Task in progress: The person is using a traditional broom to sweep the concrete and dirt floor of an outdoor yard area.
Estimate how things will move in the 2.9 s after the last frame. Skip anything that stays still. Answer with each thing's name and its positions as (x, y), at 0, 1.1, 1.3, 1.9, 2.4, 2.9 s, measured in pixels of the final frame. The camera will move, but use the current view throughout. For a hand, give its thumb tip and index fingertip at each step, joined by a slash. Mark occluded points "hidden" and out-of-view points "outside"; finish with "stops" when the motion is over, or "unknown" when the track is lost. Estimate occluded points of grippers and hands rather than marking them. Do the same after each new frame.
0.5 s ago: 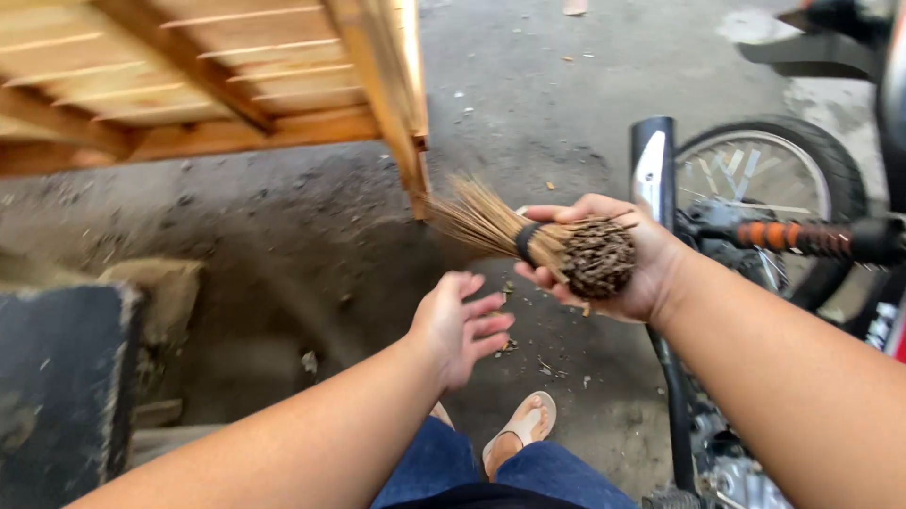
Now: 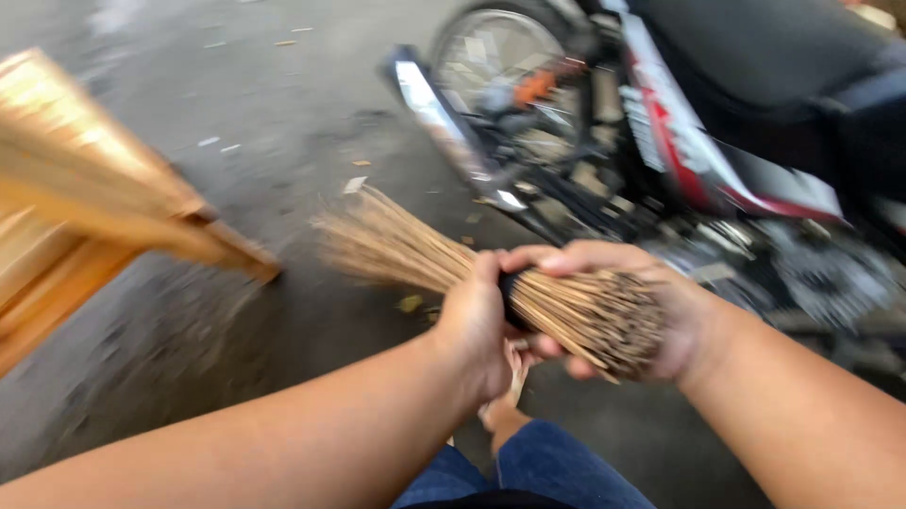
stick broom with black band: (495, 290) (528, 309) (539, 357) (444, 264) (401, 245) (465, 207)
yellow-green leaf scrap: (411, 303) (411, 303) (411, 303) (183, 170) (178, 144) (178, 144)
left hand: (493, 251)/(527, 267) (518, 287)/(497, 273) (521, 302)/(555, 347) (431, 249)/(419, 243) (395, 225)/(367, 235) (481, 169)/(521, 202)
right hand: (550, 254)/(501, 261) (583, 311)/(540, 295) (526, 300)/(503, 304) (467, 247)/(422, 247) (418, 221)/(390, 224) (457, 163)/(445, 206)

